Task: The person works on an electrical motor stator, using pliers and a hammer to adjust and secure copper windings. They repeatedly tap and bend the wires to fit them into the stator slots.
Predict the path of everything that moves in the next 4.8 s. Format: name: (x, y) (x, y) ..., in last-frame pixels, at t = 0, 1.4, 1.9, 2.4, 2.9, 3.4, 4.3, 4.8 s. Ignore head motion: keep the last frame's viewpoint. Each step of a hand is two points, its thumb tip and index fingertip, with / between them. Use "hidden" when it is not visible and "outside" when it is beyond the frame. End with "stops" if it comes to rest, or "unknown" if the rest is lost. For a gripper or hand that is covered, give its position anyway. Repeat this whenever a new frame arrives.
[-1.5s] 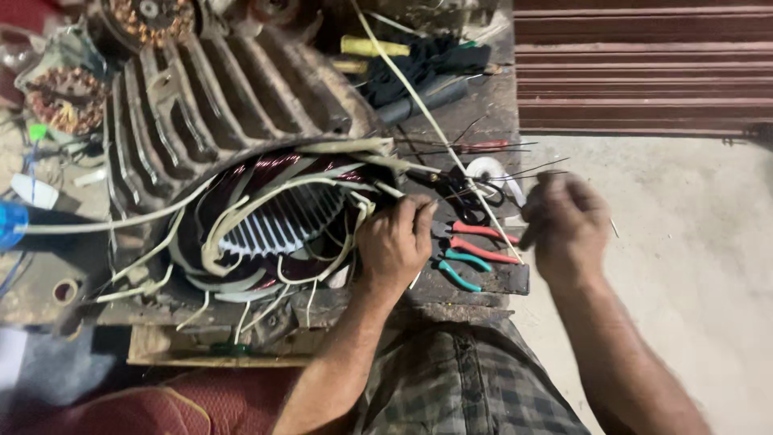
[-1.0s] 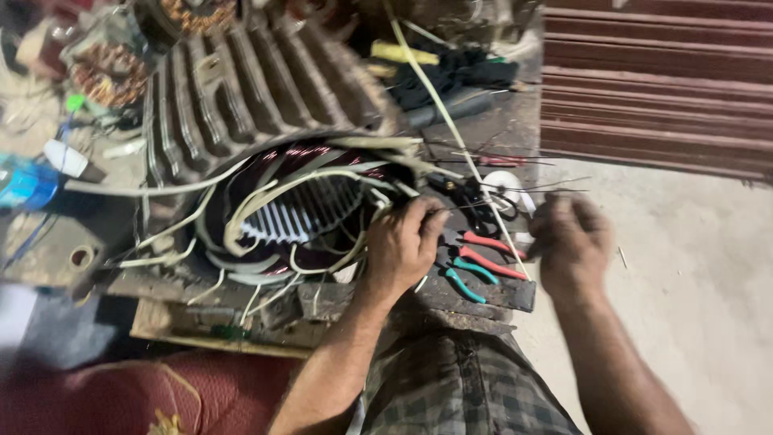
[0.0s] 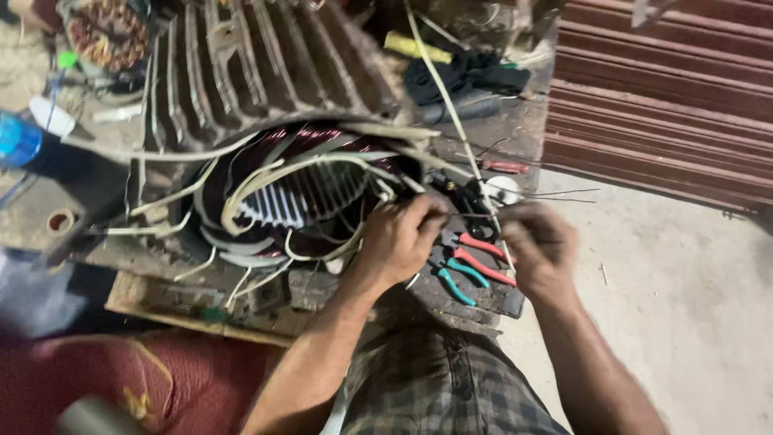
small metal scraping knife: (507, 220) (515, 279) (470, 225) (504, 263) (476, 229) (465, 220) (468, 223) (522, 209)
left hand: (442, 213)/(441, 207) (443, 215)/(442, 209) (441, 221)/(444, 214) (444, 217)/(451, 212) (444, 216)/(455, 211) (439, 220)/(451, 211) (449, 218)/(456, 201) (448, 217)/(453, 209)
right hand: (505, 221)/(504, 216) (511, 262)/(508, 232) (498, 236)/(479, 216) (490, 260)/(493, 256) (473, 235)/(491, 226) (479, 228)/(488, 220) (470, 234)/(462, 203) (516, 217)/(505, 204)

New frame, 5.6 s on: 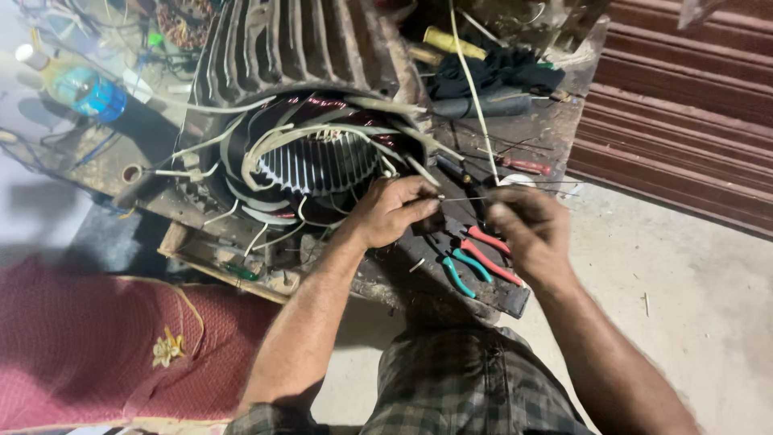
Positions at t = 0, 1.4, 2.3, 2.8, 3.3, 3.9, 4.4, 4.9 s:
small metal scraping knife: (493, 208) (558, 231) (471, 226) (437, 206) (432, 199) (448, 190) (435, 201) (442, 194)
black-handled scissors: (464, 181) (487, 196) (375, 285) (378, 284) hidden hidden hidden hidden
sleeved copper lead wire: (437, 198) (431, 180) stops
left hand: (434, 206)/(435, 203) (491, 222)/(478, 192) (350, 298)/(347, 286) (354, 320)/(353, 310) (301, 413)/(304, 411) (293, 386)/(296, 387) (295, 380)/(300, 381) (303, 389)/(309, 392)
right hand: (489, 212)/(485, 201) (566, 244)/(559, 239) (485, 246)/(482, 223) (447, 219)/(443, 209) (443, 206)/(439, 197) (455, 195)/(452, 183) (444, 207)/(441, 194) (447, 201)/(445, 188)

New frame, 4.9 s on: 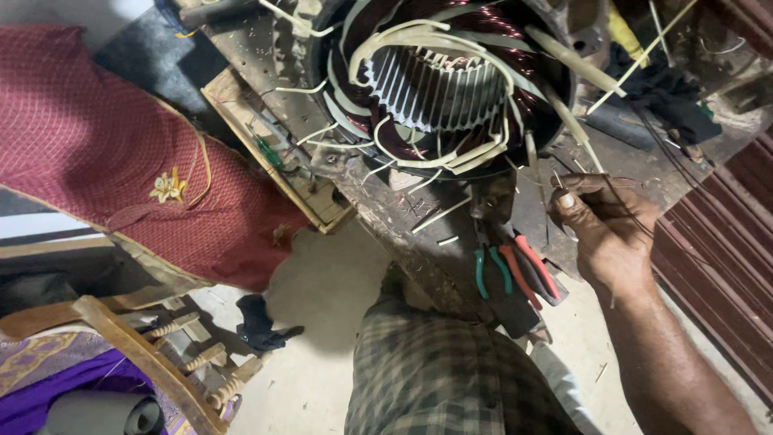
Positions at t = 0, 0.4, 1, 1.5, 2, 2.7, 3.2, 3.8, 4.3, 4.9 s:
small metal scraping knife: (559, 188) (580, 191) (577, 255) (572, 218) (572, 231) (566, 290) (531, 204) (529, 225) (525, 211) (525, 213)
sleeved copper lead wire: (512, 164) (512, 164) (508, 190) (497, 194) (499, 205) (497, 214) (499, 200) (493, 197) (491, 185) (488, 188)
left hand: (286, 293)/(289, 298) (332, 366)/(330, 376) (540, 203)/(554, 180) (524, 192)/(535, 185) (522, 191)/(536, 185) (521, 197)/(529, 189) (510, 195)/(529, 193) (510, 204)/(524, 204) (519, 207)/(532, 203) (509, 193)/(527, 192)
right hand: (561, 198)/(565, 185) (586, 197)/(588, 190) (576, 266)/(576, 251) (580, 226)/(574, 223) (570, 236)/(568, 229) (611, 270)/(595, 262) (524, 215)/(540, 196) (532, 233)/(547, 229) (528, 226)/(545, 218) (522, 222)/(503, 229)

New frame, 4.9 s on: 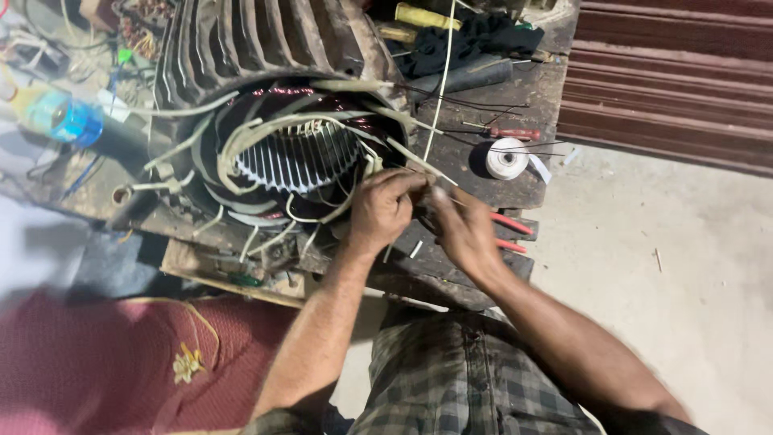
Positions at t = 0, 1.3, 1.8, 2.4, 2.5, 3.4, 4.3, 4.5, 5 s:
small metal scraping knife: (440, 191) (398, 206) (421, 210) (425, 221) (482, 263) (451, 269) (503, 258) (510, 252) (493, 247)
sleeved copper lead wire: (423, 181) (382, 195) (402, 198) (401, 200) (401, 196) (410, 193) (377, 155) hidden hidden
sleeved copper lead wire: hidden hidden hidden hidden hidden hidden (386, 177) (366, 169) (367, 178)
left hand: (415, 186)/(426, 176) (393, 211)/(398, 201) (405, 205)/(409, 196) (410, 206)/(407, 197) (408, 206)/(407, 196) (405, 210)/(420, 205) (390, 186)/(392, 177) (351, 172)/(356, 165) (345, 175)/(350, 168)
right hand: (441, 200)/(435, 214) (404, 218)/(412, 207) (428, 225)/(434, 213) (434, 219)/(436, 212) (498, 233)/(492, 235) (441, 260)/(466, 262) (501, 259)/(505, 250) (511, 264)/(513, 247) (499, 260)/(500, 244)

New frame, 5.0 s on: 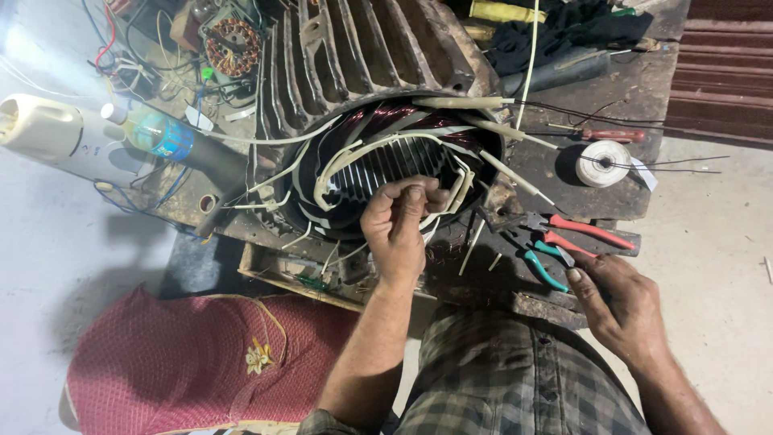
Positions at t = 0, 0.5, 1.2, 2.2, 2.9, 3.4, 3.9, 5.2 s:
small metal scraping knife: (568, 260) (571, 263) (564, 260) (555, 251) (478, 196) (456, 197) (501, 156) (479, 207)
sleeved copper lead wire: (440, 191) (463, 186) (452, 193) (486, 186) (460, 198) (446, 201) (449, 209) (455, 210)
left hand: (418, 189)/(422, 181) (457, 197)/(458, 188) (427, 198)/(432, 190) (480, 187)/(489, 179) (472, 198)/(474, 192) (454, 204)/(466, 202) (453, 214)/(464, 214) (454, 214)/(462, 211)
right hand: (576, 274)/(576, 257) (577, 276)/(576, 260) (571, 271)/(570, 261) (566, 269)/(566, 242) (493, 209)/(491, 183) (476, 210)/(466, 186) (497, 178)/(490, 157) (483, 216)/(491, 189)

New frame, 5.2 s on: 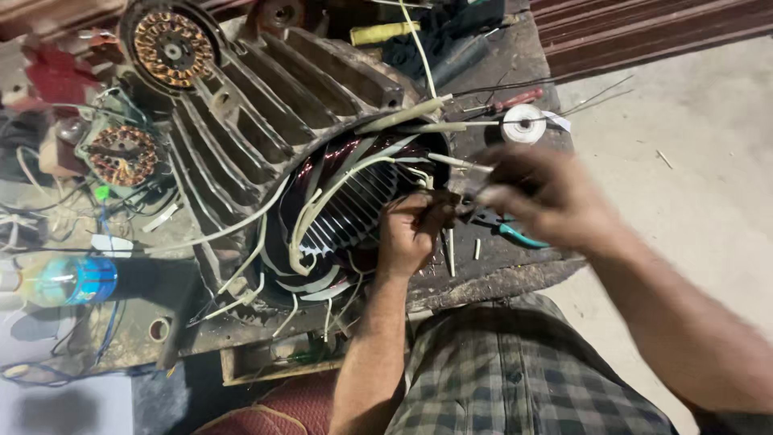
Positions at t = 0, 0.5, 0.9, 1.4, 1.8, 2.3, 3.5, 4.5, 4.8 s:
small metal scraping knife: (476, 187) (451, 201) (536, 174) (509, 212) (527, 192) (478, 212) (476, 268) (530, 258) (542, 242)
sleeved copper lead wire: (444, 201) (432, 208) (435, 201) (453, 182) (476, 202) (460, 216) (456, 248) (452, 249) hidden
left hand: (445, 205)/(451, 199) (440, 209)/(447, 208) (438, 210)/(445, 205) (449, 191)/(442, 177) (474, 205)/(472, 203) (463, 218)/(476, 212) (445, 237)/(462, 236) (450, 256)/(460, 256) (444, 230)/(457, 221)
right hand: (485, 194)/(478, 167) (471, 209)/(462, 182) (539, 193)/(531, 169) (535, 230)/(523, 202) (556, 195)/(545, 189) (494, 225)/(498, 207) (483, 265)/(499, 261) (538, 276)/(536, 273) (552, 263)/(545, 255)

